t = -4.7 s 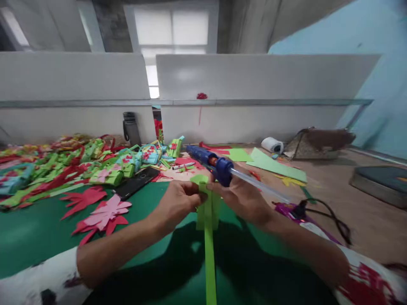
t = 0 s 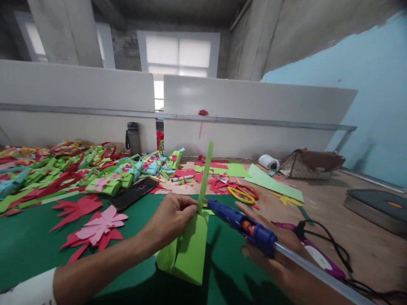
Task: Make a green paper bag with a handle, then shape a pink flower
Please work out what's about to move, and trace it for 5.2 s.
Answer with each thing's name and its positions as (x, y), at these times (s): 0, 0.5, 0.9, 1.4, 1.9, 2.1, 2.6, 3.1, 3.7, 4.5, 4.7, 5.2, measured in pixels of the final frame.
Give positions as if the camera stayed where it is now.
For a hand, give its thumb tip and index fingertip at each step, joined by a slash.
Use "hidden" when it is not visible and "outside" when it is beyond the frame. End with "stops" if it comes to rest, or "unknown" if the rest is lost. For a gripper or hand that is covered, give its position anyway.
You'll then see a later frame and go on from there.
green folded paper bag with strip: (188, 247) (189, 245) (186, 235) (198, 219) (202, 208) (200, 204) (200, 202) (199, 201) (199, 201) (198, 201) (197, 201) (205, 223)
blue hot glue gun: hidden (240, 235) (229, 228) (222, 223) (220, 214) stops
left hand: (200, 210)/(208, 216) (201, 207)/(206, 215) (195, 199)/(198, 204) (195, 197)/(183, 196) (194, 192)/(183, 191) (192, 188)/(188, 184) (190, 189)/(191, 183) (189, 189)/(189, 183) (190, 188)/(192, 183) (203, 202)/(203, 203) (198, 194)/(199, 195) (213, 219)/(208, 233)

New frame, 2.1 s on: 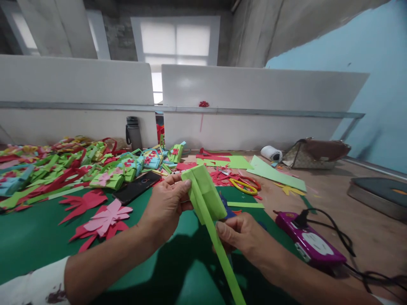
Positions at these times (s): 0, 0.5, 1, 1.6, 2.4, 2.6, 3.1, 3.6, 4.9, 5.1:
green folded paper bag with strip: (203, 196) (203, 194) (202, 193) (202, 193) (201, 194) (201, 193) (209, 214) (208, 220) (218, 214) (219, 213)
left hand: (195, 180)/(191, 177) (193, 181)/(194, 175) (192, 181)/(192, 176) (193, 180)/(195, 175) (207, 194)/(206, 195) (201, 186)/(202, 187) (217, 210)/(213, 223) (217, 212)/(201, 224) (215, 240)/(213, 243) (215, 240)/(212, 243)
right hand: (213, 224)/(214, 251) (209, 224)/(214, 244) (209, 222)/(214, 239) (209, 213)/(214, 231) (211, 219)/(217, 234) (210, 222)/(216, 235) (224, 192)/(219, 190) (216, 196)/(219, 204) (228, 184)/(234, 197) (228, 183)/(233, 197)

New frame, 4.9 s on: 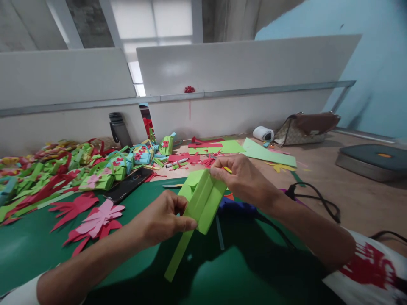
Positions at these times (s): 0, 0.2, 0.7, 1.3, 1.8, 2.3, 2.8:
green folded paper bag with strip: (203, 200) (204, 200) (197, 217) (202, 199) (204, 204) (199, 222) (173, 199)
left hand: (201, 225)/(200, 228) (201, 226)/(199, 229) (205, 198)/(194, 208) (201, 216)/(187, 220) (184, 190)/(200, 180) (197, 215)/(208, 224) (171, 178)/(181, 181)
right hand: (211, 169)/(218, 182) (212, 168)/(218, 181) (204, 182)/(210, 193) (211, 169)/(216, 181) (206, 171)/(218, 179) (197, 173)/(202, 185) (232, 159)/(234, 160)

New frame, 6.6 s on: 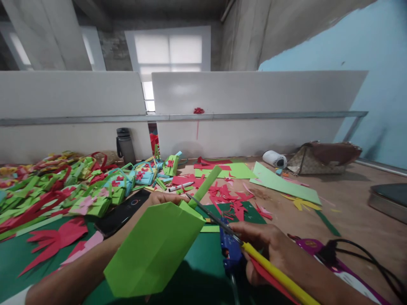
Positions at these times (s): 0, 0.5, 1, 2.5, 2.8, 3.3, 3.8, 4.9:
green folded paper bag with strip: hidden hidden (193, 238) outside outside outside outside outside
scissors with yellow and red handles: (248, 250) (259, 231) (248, 208) (266, 248) stops
right hand: (239, 270)/(218, 245) (247, 246)/(236, 235) (250, 212)/(245, 198) (213, 259)/(202, 258) (210, 258)/(195, 244) (215, 258)/(197, 238) (208, 266)/(197, 242) (219, 259)/(221, 282)

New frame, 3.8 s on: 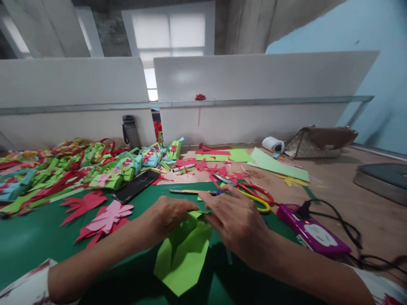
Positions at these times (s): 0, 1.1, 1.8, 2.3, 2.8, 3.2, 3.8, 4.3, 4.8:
green folded paper bag with strip: (185, 252) (194, 255) (192, 254) (193, 257) (192, 259) (193, 259) (188, 255) stops
left hand: (189, 216)/(201, 215) (198, 218)/(208, 220) (197, 217)/(207, 218) (199, 217)/(208, 220) (201, 218)/(203, 228) (200, 218)/(205, 225) (191, 216)/(202, 216) (192, 219)/(207, 216) (192, 219)/(205, 218)
right hand: (206, 211)/(198, 195) (214, 205)/(215, 219) (212, 208)/(213, 220) (213, 212)/(209, 221) (214, 215)/(208, 221) (213, 213)/(211, 222) (212, 211)/(209, 220) (211, 211)/(208, 222) (207, 219)/(205, 226)

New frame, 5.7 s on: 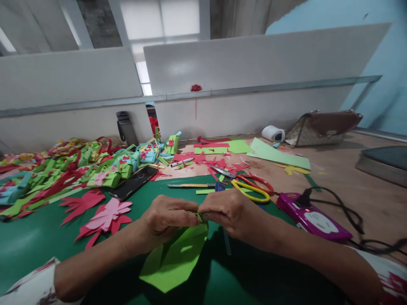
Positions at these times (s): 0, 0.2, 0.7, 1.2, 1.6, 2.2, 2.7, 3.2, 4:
green folded paper bag with strip: (178, 254) (176, 252) (184, 245) (185, 240) (184, 235) (186, 233) stops
left hand: (192, 224)/(201, 228) (190, 220)/(198, 228) (195, 210)/(202, 213) (187, 208)/(197, 212) (191, 207)/(194, 216) (195, 208)/(196, 218) (194, 206)/(195, 219) (196, 204)/(195, 216) (197, 206)/(203, 212)
right hand: (204, 214)/(200, 222) (204, 216)/(201, 222) (210, 207)/(208, 211) (210, 204)/(210, 212) (211, 206)/(209, 214) (208, 206)/(201, 211) (210, 205)/(206, 214) (206, 207)/(201, 210) (210, 200)/(209, 213)

